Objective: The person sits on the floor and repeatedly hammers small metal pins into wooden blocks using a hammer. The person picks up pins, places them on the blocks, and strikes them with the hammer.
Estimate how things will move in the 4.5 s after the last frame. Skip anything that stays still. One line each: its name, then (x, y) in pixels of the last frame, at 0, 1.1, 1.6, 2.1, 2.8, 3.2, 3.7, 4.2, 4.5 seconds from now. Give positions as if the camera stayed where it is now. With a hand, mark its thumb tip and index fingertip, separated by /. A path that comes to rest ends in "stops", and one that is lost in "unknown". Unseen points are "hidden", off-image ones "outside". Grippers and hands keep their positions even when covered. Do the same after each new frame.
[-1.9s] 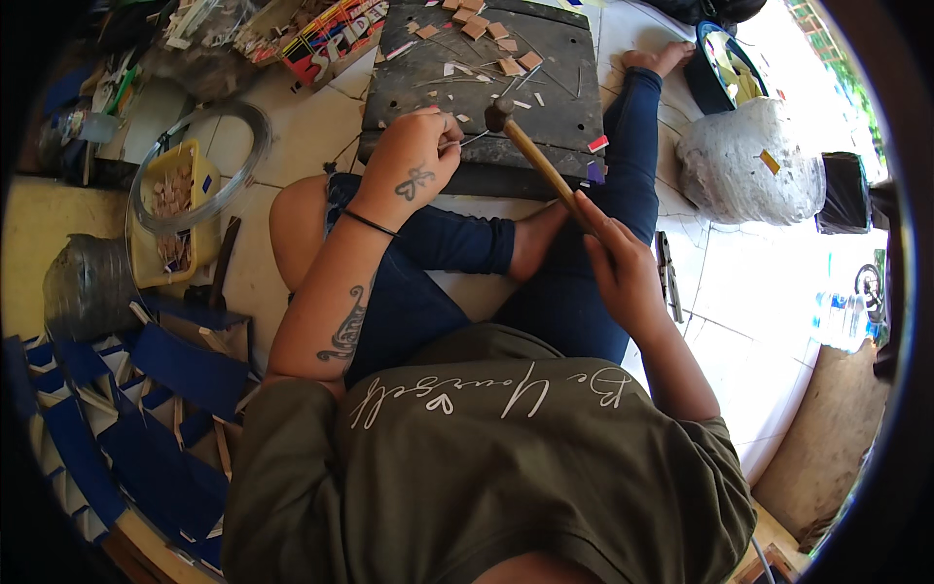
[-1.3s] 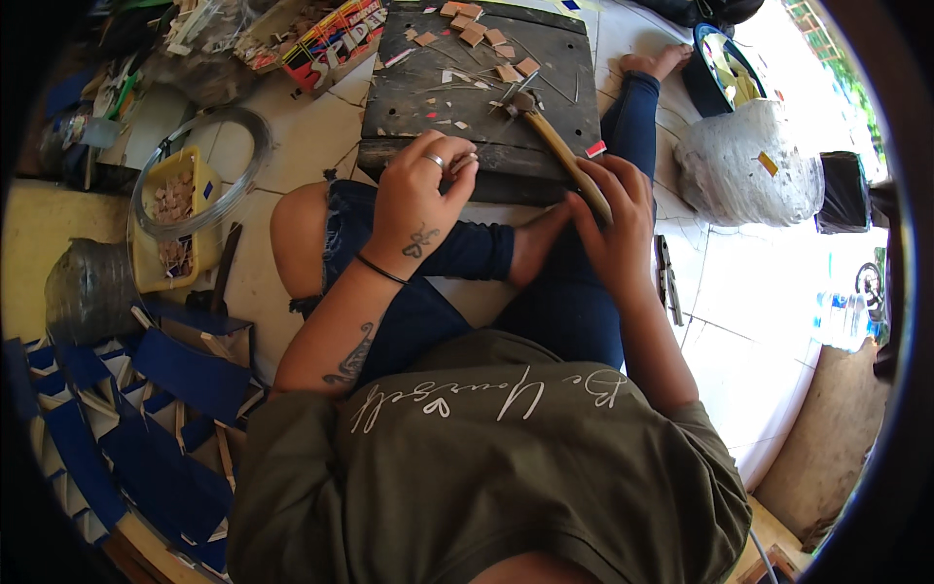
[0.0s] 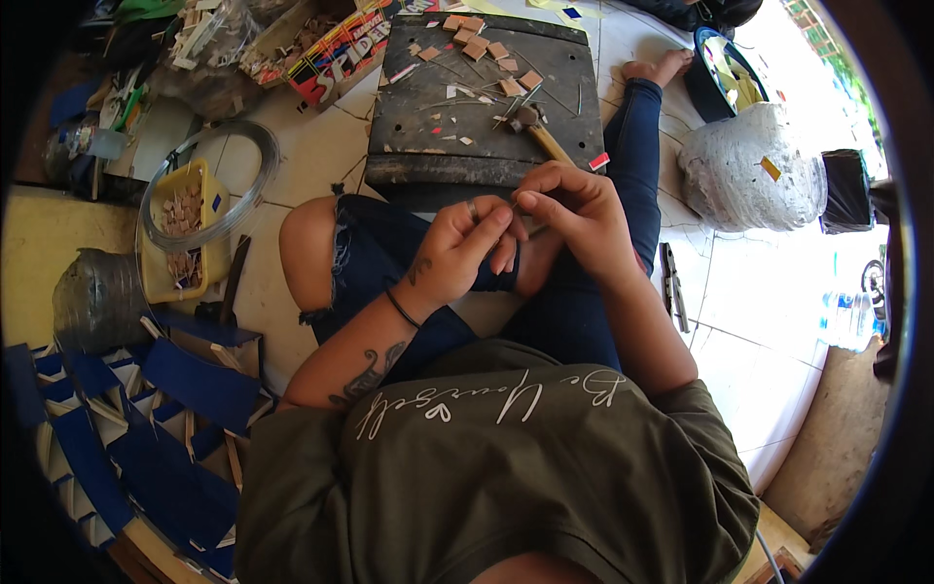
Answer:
wooden-handled hammer: (556, 150) (556, 150) (559, 154) (584, 148) (567, 176) (564, 173) (564, 185) (593, 142) (571, 160)
small wooden block: (512, 213) (502, 158) (493, 143) hidden hidden hidden hidden hidden hidden
left hand: (504, 207)/(519, 240) (498, 169)/(501, 152) (501, 149)/(495, 144) (505, 149)/(499, 148) (507, 153)/(500, 152) (507, 153)/(501, 153) (506, 153)/(500, 151) (504, 150)/(500, 149) (325, 123)/(322, 124)
right hand: (521, 201)/(519, 200) (525, 147)/(531, 139) (551, 160)/(560, 129) (614, 245)/(613, 207) (627, 267)/(624, 217) (626, 264)/(625, 214) (618, 263)/(616, 213) (634, 235)/(635, 189) (616, 221)/(615, 184)

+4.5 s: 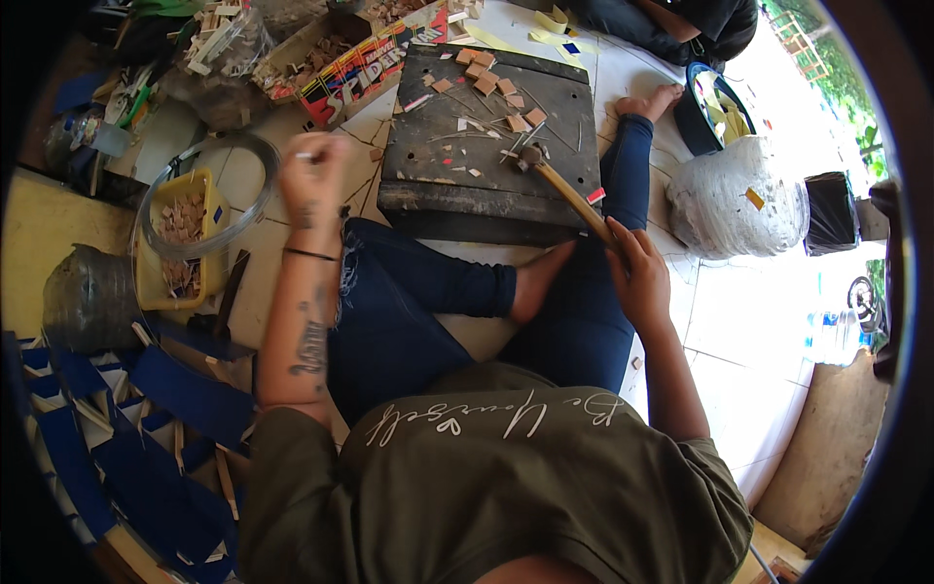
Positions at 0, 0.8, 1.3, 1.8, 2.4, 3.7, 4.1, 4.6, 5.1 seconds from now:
small wooden block: hidden hidden hidden hidden (481, 73) (495, 184) (490, 176) hidden hidden
thin metal pin: hidden hidden (555, 115) (541, 158) (577, 134) (500, 180) hidden hidden hidden
left hand: (339, 145)/(335, 146) (358, 80)/(353, 57) (483, 75)/(467, 72) (451, 140)/(450, 134) (483, 79)/(478, 74) (489, 192)/(489, 183) (496, 184)/(491, 180) (496, 178)/(492, 180) (495, 175)/(491, 176)
right hand: (609, 251)/(610, 216) (463, 109)/(469, 105) (553, 114)/(553, 116) (543, 147)/(534, 149) (569, 154)/(567, 152) (507, 176)/(513, 169) (498, 177)/(504, 169) (606, 249)/(614, 220) (608, 281)/(609, 233)

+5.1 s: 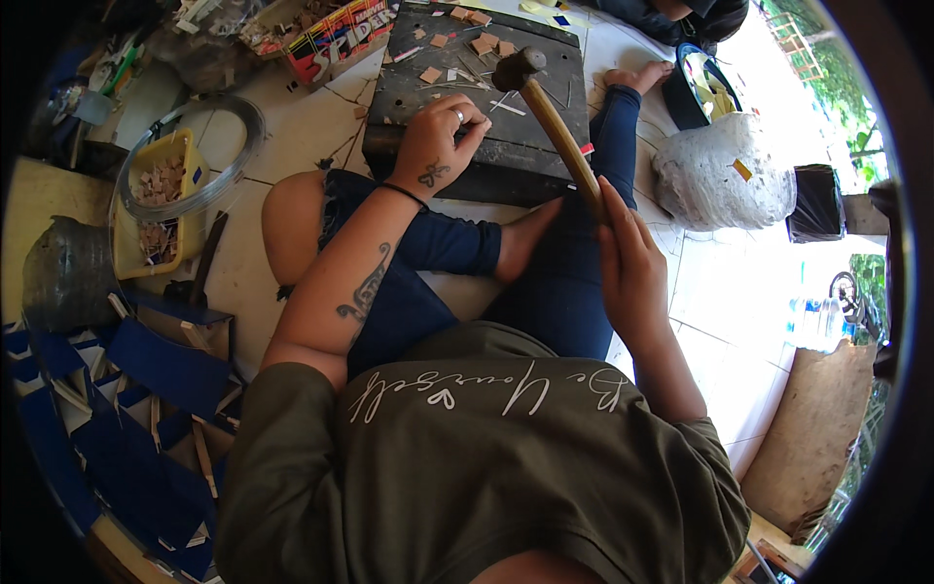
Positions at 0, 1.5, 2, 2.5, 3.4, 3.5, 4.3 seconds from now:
left hand: (484, 125)/(480, 126) (499, 152)/(494, 151) (505, 170)/(507, 154) (505, 163)/(503, 155) (512, 156)/(516, 162) (513, 152)/(519, 159) (511, 159)/(523, 182)
right hand: (601, 229)/(602, 178) (555, 170)/(565, 145) (525, 145)/(532, 145) (515, 147)/(518, 150) (523, 138)/(525, 142) (523, 137)/(527, 140) (533, 148)/(531, 161)

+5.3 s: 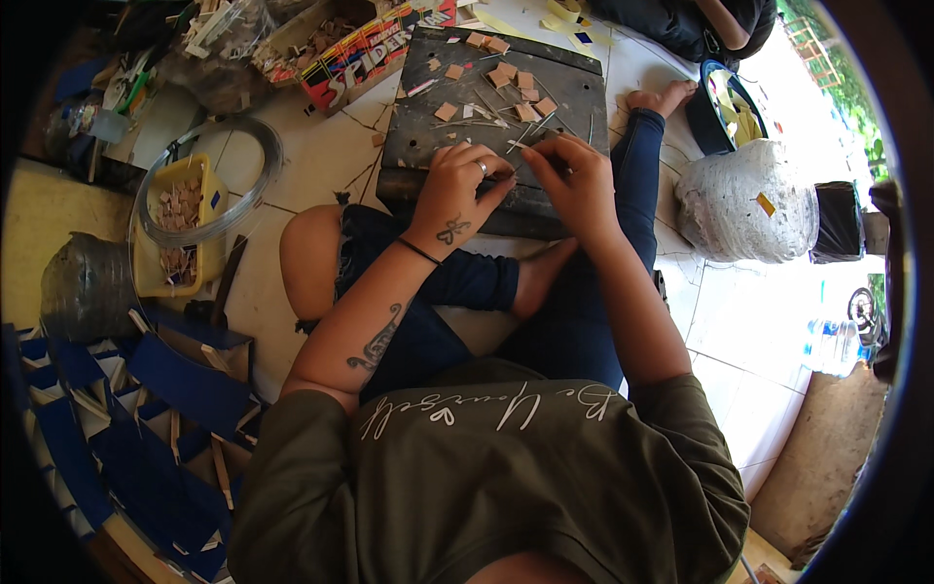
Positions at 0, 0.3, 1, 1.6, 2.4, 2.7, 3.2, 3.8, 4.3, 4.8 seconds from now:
wooden-handled hammer: hidden hidden (587, 191) (601, 204) (580, 204) (580, 213) (576, 215) (606, 189) (592, 188) hidden
left hand: (509, 184)/(506, 178) (509, 186)/(504, 179) (515, 180)/(510, 179) (514, 176)/(509, 175) (512, 177)/(509, 174) (512, 177)/(510, 175) (513, 177)/(508, 176) (505, 177)/(500, 166) (284, 138)/(283, 130) (301, 103)/(299, 89)
right hand: (524, 158)/(532, 154) (521, 170)/(524, 161) (610, 250)/(625, 218) (637, 320)/(645, 268) (623, 307)/(624, 261) (626, 304)/(629, 259) (626, 304)/(626, 259) (628, 265)/(635, 229) (635, 228)/(656, 194) (522, 134)/(521, 115)

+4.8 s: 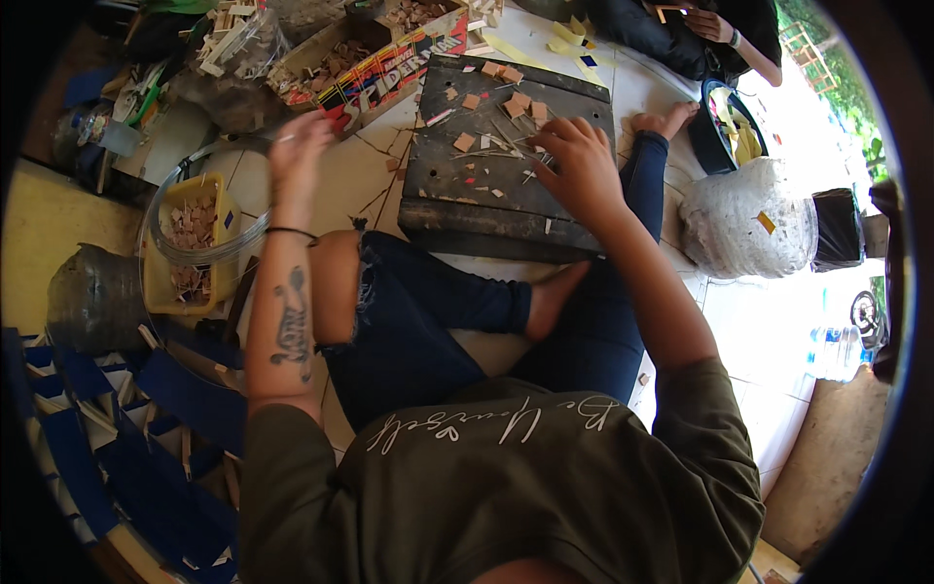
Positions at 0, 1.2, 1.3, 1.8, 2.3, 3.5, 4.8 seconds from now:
thin metal pin: hidden (533, 171) (533, 171) (519, 201) hidden hidden hidden
left hand: (319, 128)/(316, 113) (513, 207)/(507, 200) (510, 212)/(504, 205) (509, 213)/(504, 204) (514, 204)/(509, 200) stops
right hand: (536, 163)/(534, 144) (540, 178)/(539, 167) (530, 184)/(534, 174) (521, 198)/(528, 193) (526, 199)/(533, 183) (627, 304)/(628, 255) (638, 272)/(643, 233)

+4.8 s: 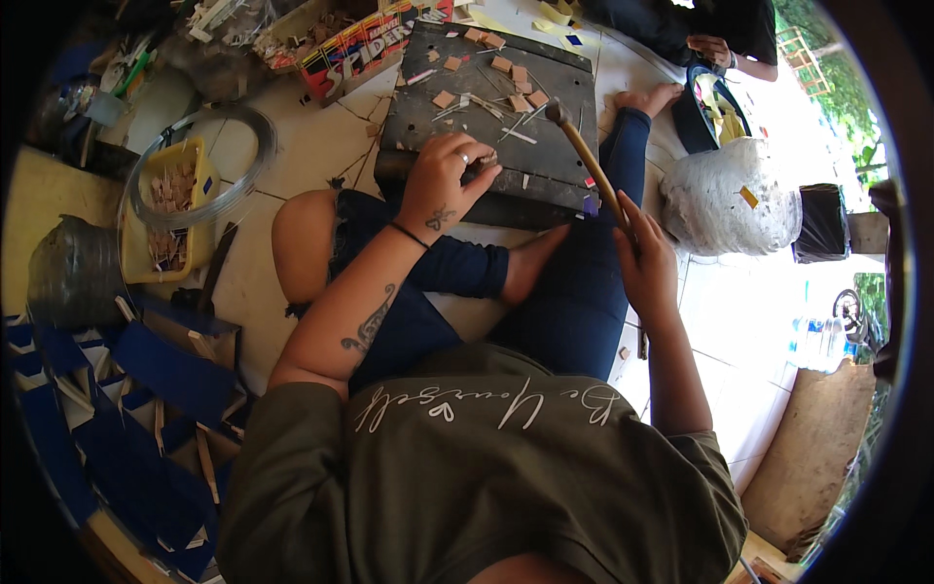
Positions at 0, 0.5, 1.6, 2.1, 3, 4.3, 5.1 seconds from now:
wooden-handled hammer: (593, 166) hidden (609, 199) (609, 199) (609, 199) (587, 170) (559, 178)
small wooden block: hidden hidden (480, 90) (497, 161) (497, 162) hidden hidden
thin metal pin: hidden hidden (555, 178) (521, 141) (504, 156) hidden hidden
left hand: (492, 161)/(487, 156) (187, 154)/(179, 152) (487, 100)/(482, 90) (494, 169)/(492, 161) (494, 171)/(490, 161) (500, 154)/(498, 156) (500, 156)/(495, 158)
right hand: (618, 233)/(623, 194) (543, 145)/(532, 130) (551, 167)/(541, 150) (521, 141)/(522, 134) (511, 153)/(507, 142) (608, 246)/(609, 211) (607, 254)/(600, 195)

